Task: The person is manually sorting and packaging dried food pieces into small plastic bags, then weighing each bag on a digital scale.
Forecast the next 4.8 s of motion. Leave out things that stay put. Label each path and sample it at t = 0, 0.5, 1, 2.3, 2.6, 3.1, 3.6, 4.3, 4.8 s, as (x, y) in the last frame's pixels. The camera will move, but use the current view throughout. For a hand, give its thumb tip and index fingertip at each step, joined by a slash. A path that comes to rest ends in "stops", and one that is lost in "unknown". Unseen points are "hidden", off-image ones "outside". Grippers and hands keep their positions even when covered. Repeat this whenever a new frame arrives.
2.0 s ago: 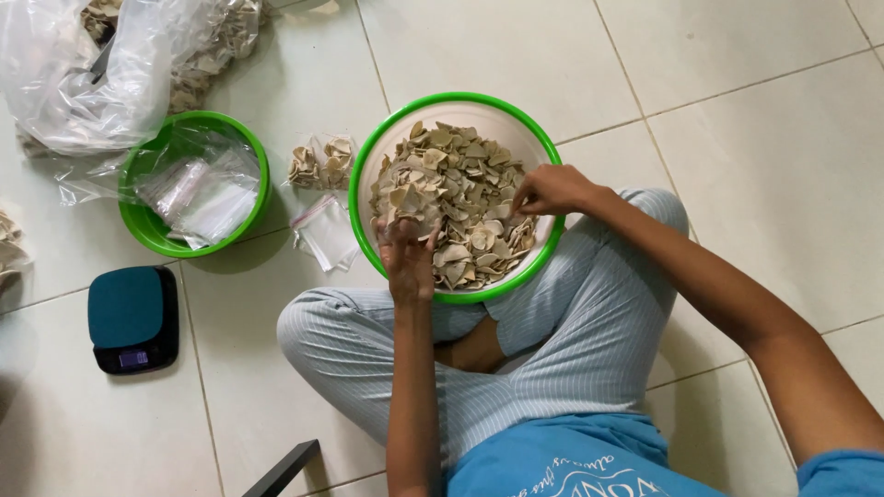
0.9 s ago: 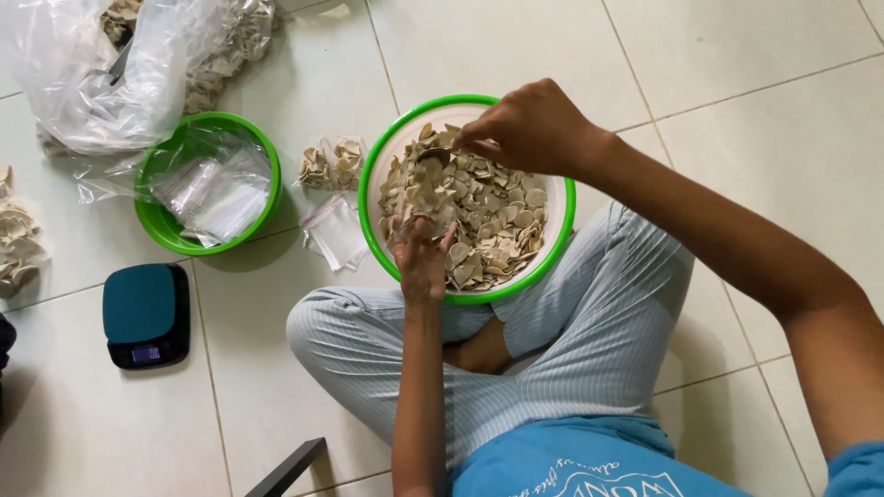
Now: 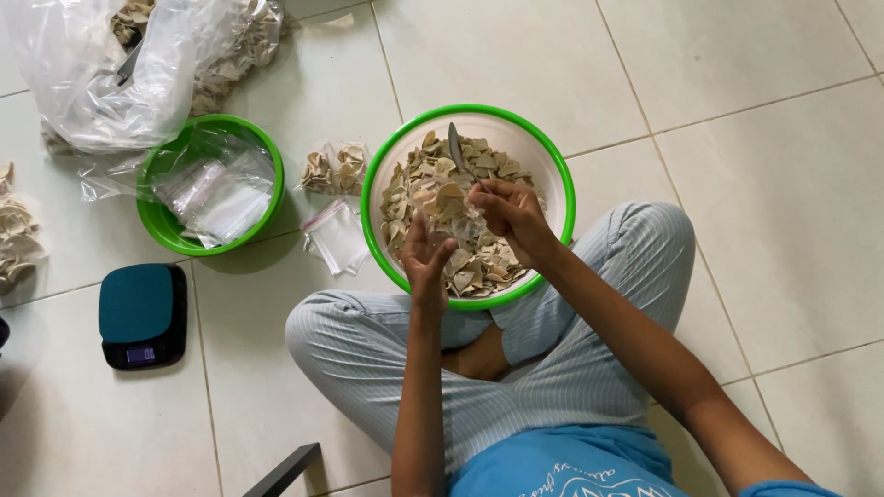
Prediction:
metal spoon: (461, 160) (480, 177) (487, 187) (491, 157) (480, 168) (464, 253) (475, 255) (477, 258) (481, 260)
small clear bag of dried pieces: (446, 211) (450, 209) (452, 211) (445, 212) (339, 218) (134, 299) (128, 293) (101, 294) (101, 294)
left hand: (464, 237)/(424, 205) (467, 228)/(434, 199) (471, 228)/(441, 199) (437, 220)/(428, 210) (320, 232)/(319, 228) (96, 313)/(108, 307) (97, 299)/(107, 292) (210, 282)/(237, 279) (240, 274)/(254, 267)
right hand: (474, 196)/(469, 194) (504, 178)/(499, 173) (503, 179)/(511, 177) (463, 210)/(483, 206) (461, 220)/(474, 211) (477, 266)/(493, 272) (490, 268)/(498, 272) (493, 269)/(502, 273) (498, 269)/(506, 275)

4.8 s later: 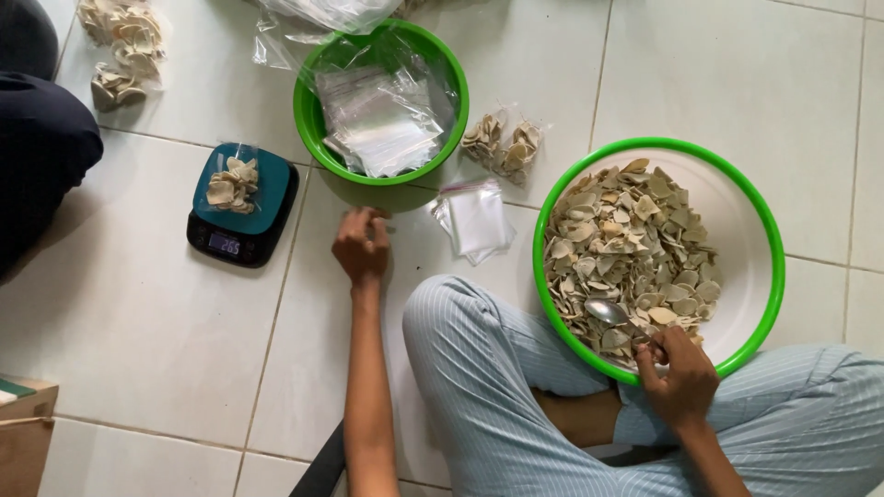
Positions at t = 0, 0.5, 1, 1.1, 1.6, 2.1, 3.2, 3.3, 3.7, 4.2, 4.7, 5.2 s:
metal spoon: (628, 324) (628, 327) (624, 326) (628, 321) (707, 337) (690, 326) (746, 295) (788, 285) (881, 276) outside (872, 340) (718, 332)
small clear bag of dried pieces: (233, 182) (243, 177) (255, 176) (272, 177) (519, 259) (593, 309) (597, 296) (606, 291) (672, 301) (707, 294) (797, 351) (591, 294)
left hand: (372, 222)/(386, 219) (268, 182)/(211, 180) (274, 184)/(237, 190) (296, 185)/(255, 194) (540, 273)/(475, 254) (602, 329)/(560, 305) (612, 307)/(559, 277) (624, 300)/(569, 268) (690, 314)/(635, 276) (725, 320)/(644, 278) (753, 345)/(730, 312) (557, 283)/(547, 281)
right hand: (646, 345)/(654, 356) (650, 348)/(655, 358) (649, 345)/(656, 356) (657, 343)/(655, 349) (696, 334)/(699, 323) (715, 315)/(704, 322) (745, 286)/(727, 292) (799, 269)/(776, 278) outside outside (811, 344)/(869, 358) (694, 342)/(727, 359)

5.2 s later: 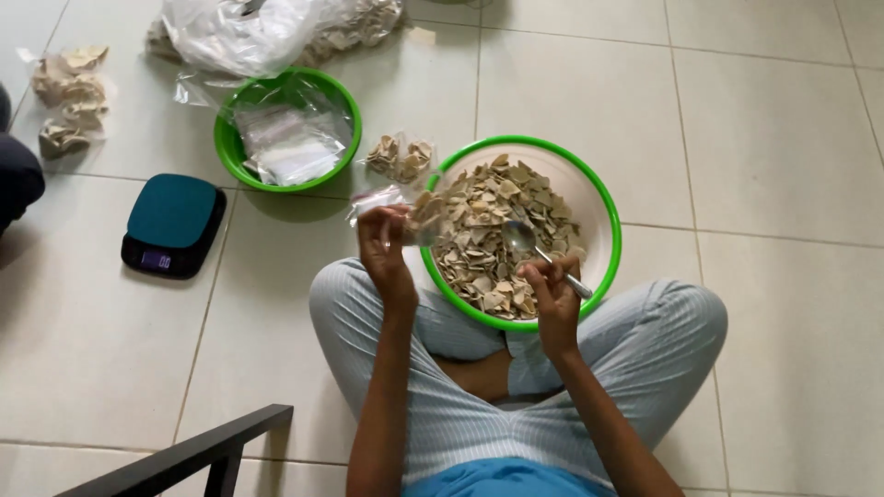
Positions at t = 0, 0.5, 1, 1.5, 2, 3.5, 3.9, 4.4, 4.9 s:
metal spoon: (541, 255) (512, 277) (505, 282) (507, 281) (507, 279) (537, 273) (616, 220) (594, 251) (590, 225)
small clear bag of dried pieces: (418, 218) (166, 199) (162, 204) (151, 201) (136, 196) (344, 149) (479, 208) (530, 226) (537, 215)
left hand: (396, 215)/(392, 217) (131, 200)/(139, 206) (133, 197)/(135, 197) (127, 171)/(143, 161) (189, 175)/(211, 173) (358, 168)/(328, 153) (500, 220)/(463, 200) (550, 230)/(511, 212) (553, 225)/(519, 203)
right hand: (527, 266)/(551, 275) (512, 289)/(512, 297) (503, 299)/(507, 311) (502, 299)/(507, 314) (502, 299)/(505, 312) (554, 279)/(535, 268) (649, 236)/(615, 231) (607, 264)/(577, 263) (616, 223)/(590, 227)

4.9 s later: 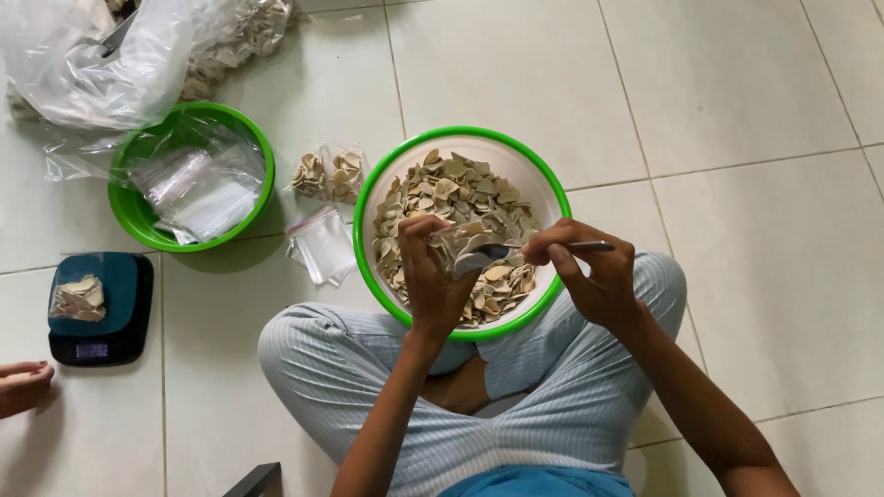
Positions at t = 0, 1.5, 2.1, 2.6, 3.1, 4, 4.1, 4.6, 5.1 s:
metal spoon: (522, 248) (534, 263) (523, 246) (546, 209) (553, 241) (507, 296) stops
small clear bag of dried pieces: (466, 244) (468, 247) (469, 251) (455, 248) (379, 257) (68, 297) (66, 298) (94, 282) (72, 304)
left hand: (489, 245)/(446, 231) (484, 247)/(437, 233) (493, 251)/(442, 234) (483, 251)/(432, 232) (412, 242)/(373, 230) (69, 311)/(44, 300) (69, 312)/(44, 302) (96, 297)/(65, 284) (130, 297)/(122, 283)
right hand: (549, 243)/(524, 248) (577, 289)/(541, 273) (545, 239)/(524, 250) (593, 172)/(558, 204) (597, 248)/(560, 248) (526, 278)/(511, 292) (527, 276)/(513, 293) stops

